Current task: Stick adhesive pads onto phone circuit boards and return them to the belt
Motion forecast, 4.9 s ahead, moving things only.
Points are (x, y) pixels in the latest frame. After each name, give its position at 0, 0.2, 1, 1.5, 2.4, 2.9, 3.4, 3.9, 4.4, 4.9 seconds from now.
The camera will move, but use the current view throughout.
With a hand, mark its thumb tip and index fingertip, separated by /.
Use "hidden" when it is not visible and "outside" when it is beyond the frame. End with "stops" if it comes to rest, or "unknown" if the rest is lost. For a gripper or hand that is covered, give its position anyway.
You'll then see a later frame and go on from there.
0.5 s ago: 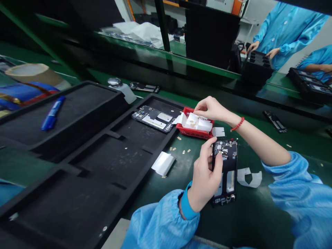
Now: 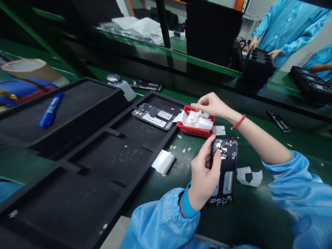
black phone chassis with circuit board: (223, 172) (220, 170) (220, 165) (219, 163) (217, 162) (217, 163) (225, 158) (219, 161) (217, 161) (222, 168)
white adhesive backing sheet: (250, 177) (250, 177) (250, 177) (250, 177) (250, 177) (250, 177) (250, 177) (250, 177) (256, 198) (247, 179)
left hand: (218, 152)/(216, 135) (214, 149)/(210, 134) (214, 154)/(206, 140) (212, 155)/(204, 142) (212, 152)/(204, 138) (213, 152)/(206, 138) (226, 150)/(209, 124) (219, 148)/(215, 139) (216, 148)/(217, 144) (231, 158)/(229, 154)
right hand: (191, 108)/(198, 112) (203, 102)/(202, 107) (221, 156)/(225, 161) (220, 156)/(223, 161) (222, 155)/(220, 159) (219, 154)/(225, 154) (239, 135)/(237, 133) (242, 171)/(238, 173) (251, 198)/(242, 197) (237, 165)/(232, 161)

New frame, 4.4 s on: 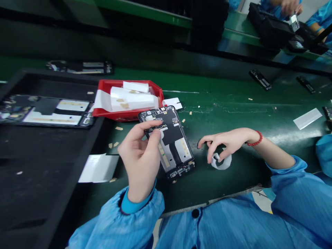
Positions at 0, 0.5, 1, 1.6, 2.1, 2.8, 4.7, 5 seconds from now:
black phone chassis with circuit board: (168, 142) (173, 150) (166, 147) (168, 146) (163, 145) (165, 143) (140, 143) (146, 143)
white adhesive backing sheet: (221, 160) (201, 151) (185, 141) (196, 148) (197, 180) stops
left hand: (160, 129)/(161, 123) (181, 134)/(181, 130) (174, 137)/(173, 132) (174, 133)/(178, 135) (158, 130)/(143, 117) (144, 119)/(160, 124) unknown
right hand: (218, 161)/(209, 163) (189, 140)/(185, 137) (188, 137)/(183, 134) (185, 133)/(189, 140) (163, 144)/(168, 145) (146, 140)/(152, 139) (139, 157)/(142, 157) (148, 143)/(145, 144)

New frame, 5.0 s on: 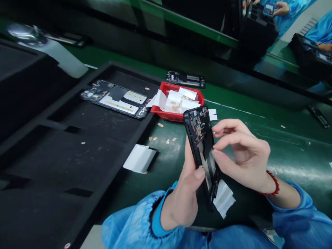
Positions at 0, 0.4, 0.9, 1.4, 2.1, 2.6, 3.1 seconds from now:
black phone chassis with circuit board: (203, 155) (200, 154) (198, 152) (199, 152) (201, 158) (207, 162) (241, 97)
left hand: (203, 157)/(201, 123) (201, 160)/(202, 123) (203, 162)/(200, 126) (205, 163)/(204, 126) (195, 167)/(204, 133) unknown
right hand: (210, 157)/(213, 160) (211, 168)/(206, 173) (208, 167)/(207, 174) (211, 166)/(210, 172) (209, 158)/(205, 165) (217, 144)/(224, 107) (249, 83)/(248, 81)

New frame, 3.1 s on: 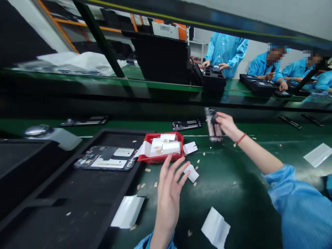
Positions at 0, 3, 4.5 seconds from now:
black phone chassis with circuit board: (213, 124) (248, 126) (248, 126)
black phone chassis with circuit board: (187, 125) (177, 169) (155, 194)
left hand: (174, 166)/(171, 154) (167, 181)/(163, 182) (168, 179)/(156, 169)
right hand: (211, 116)/(211, 114) (162, 173)/(165, 172) (179, 177)/(183, 178)

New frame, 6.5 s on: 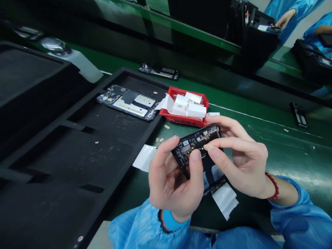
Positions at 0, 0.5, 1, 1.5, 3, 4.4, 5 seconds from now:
black phone chassis with circuit board: (202, 160) (217, 151) (217, 147) (258, 101) (291, 113) stops
black phone chassis with circuit board: (159, 71) (159, 71) (159, 71) (159, 71) (204, 127) (208, 146) (212, 153)
white adhesive backing sheet: (225, 201) (225, 201) (225, 201) (224, 183) (237, 191) stops
left hand: (196, 147)/(180, 135) (218, 151)/(199, 118) (214, 145)/(188, 117) (223, 184)/(231, 164) (203, 138)/(198, 127) (198, 140)/(193, 131) (199, 140)/(195, 121)
right hand: (209, 148)/(205, 156) (206, 130)/(212, 122) (231, 164)/(222, 150) (260, 97)/(261, 94) (220, 157)/(234, 125) (198, 91)/(198, 97) (179, 95)/(186, 97)

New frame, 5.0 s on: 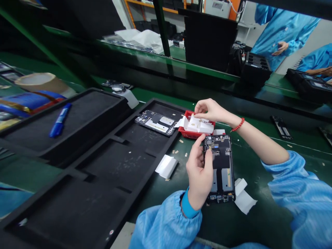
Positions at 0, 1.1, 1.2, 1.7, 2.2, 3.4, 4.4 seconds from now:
black phone chassis with circuit board: (219, 168) (214, 161) (213, 161) (210, 159) (209, 160) (212, 157) (226, 180)
white adhesive backing sheet: (245, 201) (245, 201) (245, 201) (245, 201) (245, 201) (245, 201) (243, 169)
left hand: (209, 149)/(205, 135) (205, 155)/(196, 140) (204, 155)/(195, 141) (200, 157)/(192, 140) (206, 152)/(196, 141) (207, 142)/(202, 131) (229, 159)/(232, 159)
right hand: (193, 116)/(198, 118) (213, 152)/(216, 157) (214, 151)/(216, 157) (212, 151)/(212, 158) (212, 152)/(211, 158) (223, 138)/(222, 132) (253, 164)/(248, 167)

